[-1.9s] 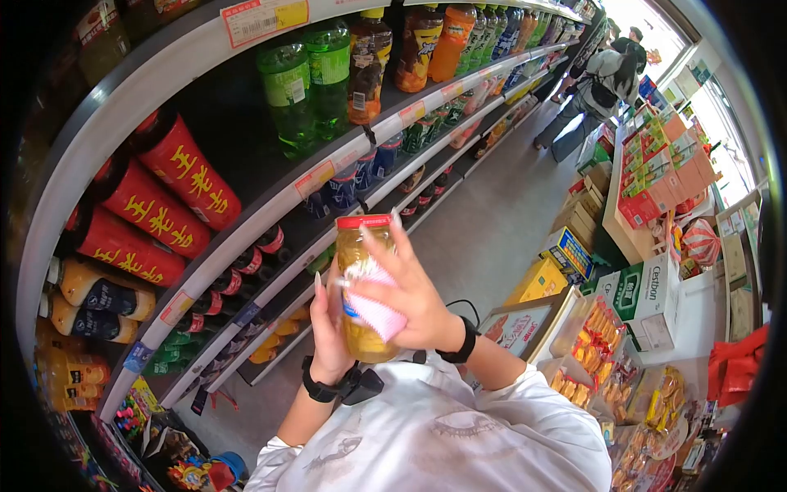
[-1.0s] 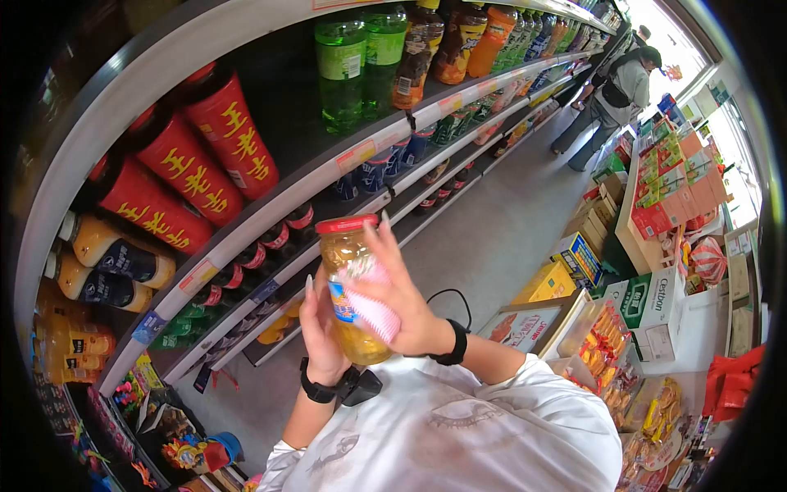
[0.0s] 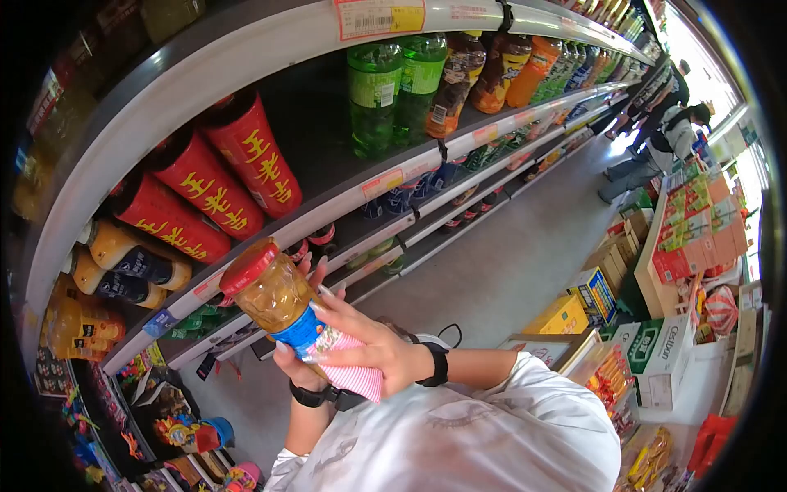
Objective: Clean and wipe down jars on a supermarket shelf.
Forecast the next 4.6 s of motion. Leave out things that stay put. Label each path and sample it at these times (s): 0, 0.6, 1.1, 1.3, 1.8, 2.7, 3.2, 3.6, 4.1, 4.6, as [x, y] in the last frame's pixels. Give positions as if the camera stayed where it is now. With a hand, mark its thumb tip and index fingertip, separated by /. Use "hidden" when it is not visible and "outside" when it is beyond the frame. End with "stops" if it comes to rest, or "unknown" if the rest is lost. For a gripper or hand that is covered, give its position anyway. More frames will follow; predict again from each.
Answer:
red-lidded fruit jar with blue label: [289, 314] [331, 300] [341, 272] [330, 280] [359, 339] [285, 332] [250, 418] outside outside outside
pink striped cloth: [348, 363] [375, 301] [380, 298] [372, 319] [400, 330] [261, 321] [262, 441] [302, 480] outside outside
left hand: [274, 346]/[290, 272] [302, 327]/[316, 286] [331, 302]/[350, 241] [331, 317]/[345, 247] [378, 378]/[354, 320] [319, 351]/[261, 307] [243, 453]/[234, 415] outside/[282, 487] outside outside
right hand: [347, 392]/[320, 362] [372, 334]/[342, 297] [370, 326]/[357, 285] [361, 343]/[350, 306] [389, 346]/[377, 313] [262, 326]/[231, 320] [269, 430]/[244, 447] [303, 481]/[299, 482] outside outside

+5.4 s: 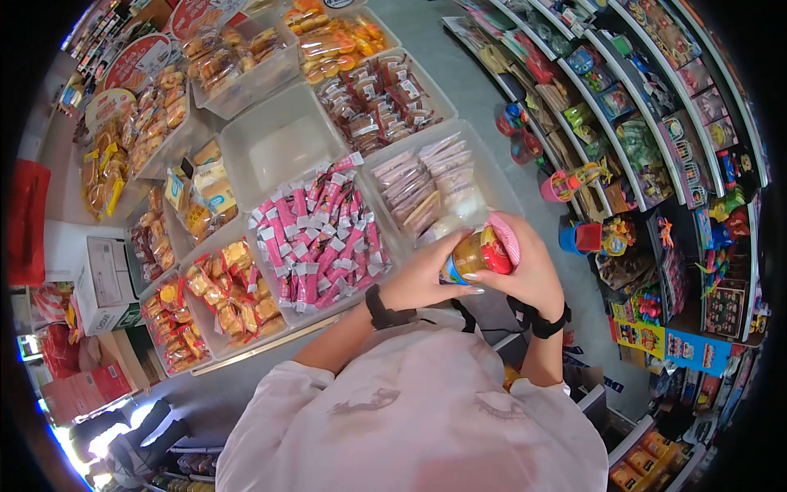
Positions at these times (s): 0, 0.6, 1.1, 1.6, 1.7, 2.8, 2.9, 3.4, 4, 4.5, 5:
red-lidded fruit jar with blue label: [475, 256] [490, 193] [486, 210] [383, 205] [356, 212] [340, 216] [340, 216] [340, 216] hidden hidden hidden
pink striped cloth: [505, 239] [510, 184] [513, 192] [386, 165] [355, 166] [474, 256] [508, 296] [541, 485] outside hidden hidden
left hand: [472, 293]/[471, 230] [487, 220]/[488, 187] [473, 234]/[473, 200] [390, 245]/[361, 215] [368, 248]/[338, 230] [403, 279]/[393, 274] [446, 316]/[441, 309] [523, 475]/[542, 462] outside unknown
right hand: [477, 274]/[495, 216] [492, 204]/[511, 170] [495, 207]/[514, 180] [366, 184]/[376, 164] [340, 174]/[349, 175] [469, 249]/[473, 232] [507, 288]/[511, 272] [536, 485]/[555, 470] outside unknown

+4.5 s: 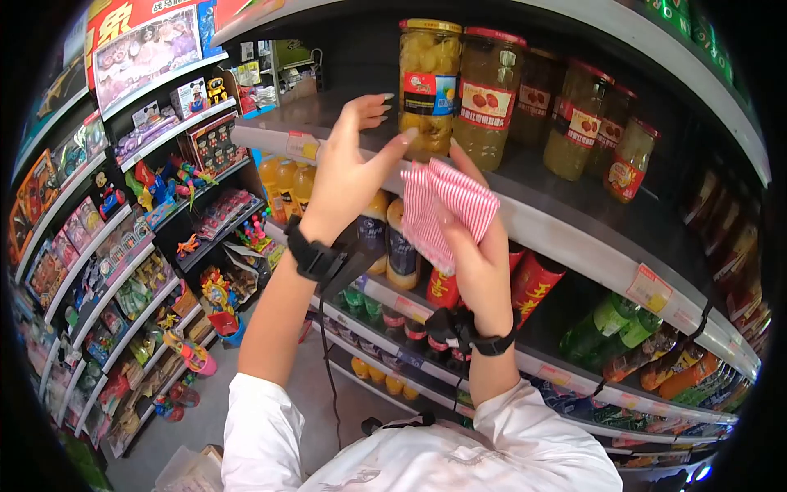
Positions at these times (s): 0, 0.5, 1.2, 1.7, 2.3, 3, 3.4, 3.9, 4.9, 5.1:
pink striped cloth: [445, 209] [445, 230] [514, 254] [382, 383] [331, 447] [286, 491] outside outside outside outside
pineapple jar with yellow-red lid: [429, 86] [427, 88] [346, 152] [288, 348] [314, 418] [235, 437] [265, 460] [299, 464] [284, 484] [280, 481]
left hand: [409, 139]/[381, 100] [445, 120]/[411, 96] [424, 246]/[388, 167] [335, 405]/[284, 309] [333, 466]/[303, 389] [232, 468]/[239, 404] [239, 469]/[288, 441] [265, 461]/[317, 450] [253, 480]/[333, 455] [249, 476]/[331, 454]
right hand: [442, 219]/[439, 169] [440, 246]/[440, 197] [513, 268]/[524, 239] [363, 397]/[374, 356] [308, 456]/[323, 412] outside/[262, 479] outside outside outside outside

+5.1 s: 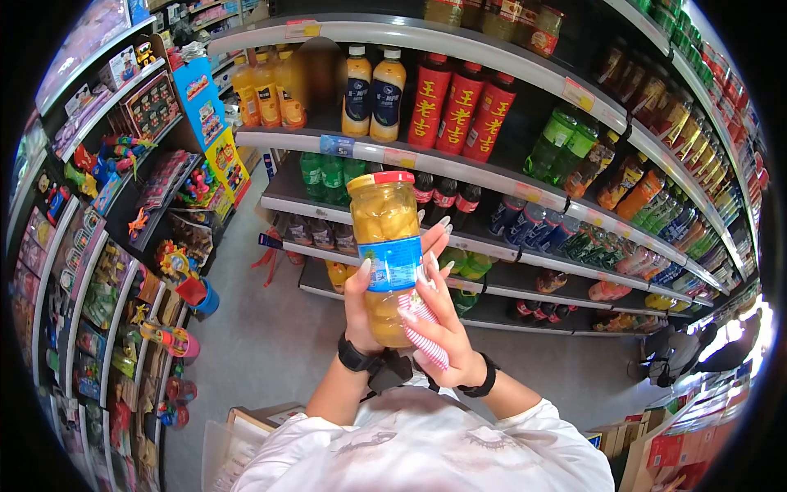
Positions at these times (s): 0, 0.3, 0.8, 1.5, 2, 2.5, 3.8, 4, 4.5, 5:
pink striped cloth: [427, 330] [422, 272] [398, 304] [382, 224] [386, 325] [366, 208] [270, 417] [239, 475] [267, 467] [255, 432]
pineapple jar with yellow-red lid: [390, 258] [398, 254] [380, 232] [390, 262] [350, 246] [358, 229] outside outside outside [282, 491]
left hand: [359, 264]/[418, 219] [379, 261]/[402, 235] [349, 252]/[384, 233] [351, 250]/[386, 230] [325, 271]/[356, 240] [326, 228]/[351, 199] [287, 464]/[262, 478] [317, 451]/outside [302, 470]/outside [276, 440]/[260, 480]
right hand: [407, 350]/[397, 320] [419, 287]/[393, 247] [409, 318]/[373, 287] [410, 241]/[353, 208] [402, 327]/[352, 308] [383, 218]/[333, 198] [275, 410]/[255, 439] [238, 469]/[231, 487] [251, 467]/[260, 484] [249, 440]/[258, 457]

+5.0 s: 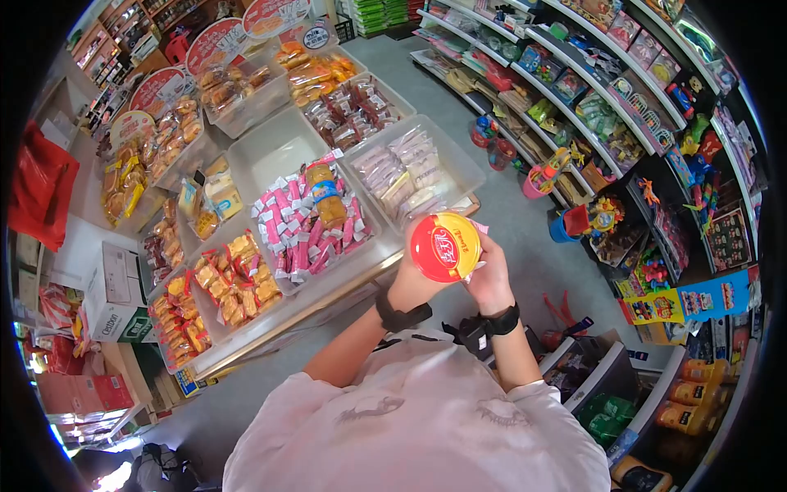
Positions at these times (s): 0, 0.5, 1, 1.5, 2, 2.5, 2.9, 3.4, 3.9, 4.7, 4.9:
red-lidded fruit jar with blue label: [325, 193] [325, 193] [325, 193] [325, 193] [328, 177] [325, 157] [327, 156] [332, 166] [332, 166] [332, 166] hidden
pink striped cloth: [478, 240] [432, 232] [356, 195] [335, 195] [328, 192] [329, 165] [328, 170] [347, 166] [425, 179] [600, 448] outside
pineapple jar with yellow-red lid: [443, 248] [337, 189] [292, 205] [303, 202] [304, 198] [308, 180] [310, 180] [308, 177] [310, 181] [310, 181] hidden
left hand: [472, 266]/[444, 215] [344, 177]/[332, 164] [295, 190]/[290, 185] [302, 182]/[299, 174] [297, 173]/[300, 172] [300, 155]/[304, 160] [309, 167]/[291, 166] [302, 172]/[291, 167] [397, 179]/[401, 172] [596, 445]/[606, 436] outside
right hand: [475, 227]/[455, 221] [442, 210]/[426, 209] [362, 174]/[350, 177] [334, 179]/[328, 186] [326, 174]/[321, 183] [325, 150]/[320, 158] [327, 156]/[324, 157] [349, 150]/[342, 154] [442, 157]/[424, 158] [599, 462]/[608, 442] outside

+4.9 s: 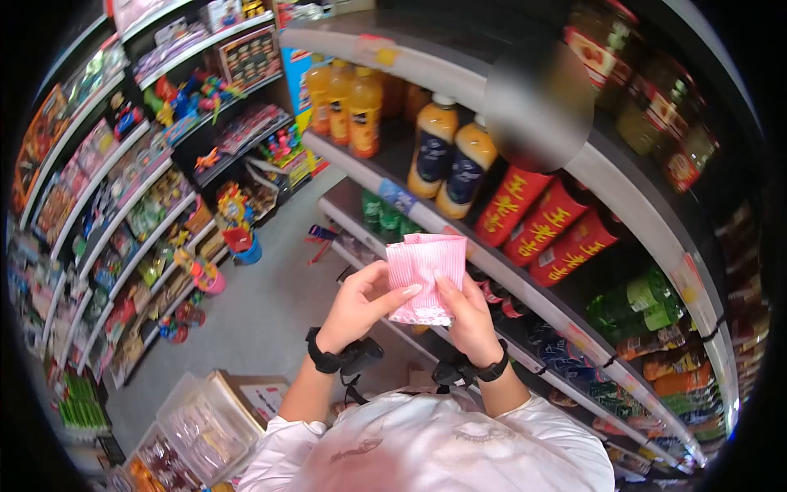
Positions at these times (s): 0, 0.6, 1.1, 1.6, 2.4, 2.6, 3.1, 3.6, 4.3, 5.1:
pink striped cloth: [424, 278] [565, 272] [571, 283] [565, 277] [486, 269] [480, 292] [490, 274] [521, 274] [484, 287] [474, 255]
jujube jar with red-white label: [595, 52] [571, 61] [560, 49] [511, 65] [395, 253] [390, 259] [419, 267] [468, 287] [459, 286] [444, 289]
left hand: [409, 289]/[408, 273] [610, 101]/[581, 37] [618, 86]/[583, 40] [574, 100]/[559, 57] [404, 263]/[420, 225] [409, 272]/[407, 228] [468, 301]/[447, 242] [486, 332]/[490, 297] [431, 278]/[464, 271] [410, 275]/[448, 265]
right hand: [443, 280]/[428, 259] [580, 278]/[573, 257] [587, 291]/[583, 270] [579, 287]/[577, 265] [477, 296]/[478, 263] [478, 310]/[476, 275] [495, 292]/[488, 259] [520, 301]/[512, 266] [492, 312]/[474, 284] [474, 290]/[466, 258]

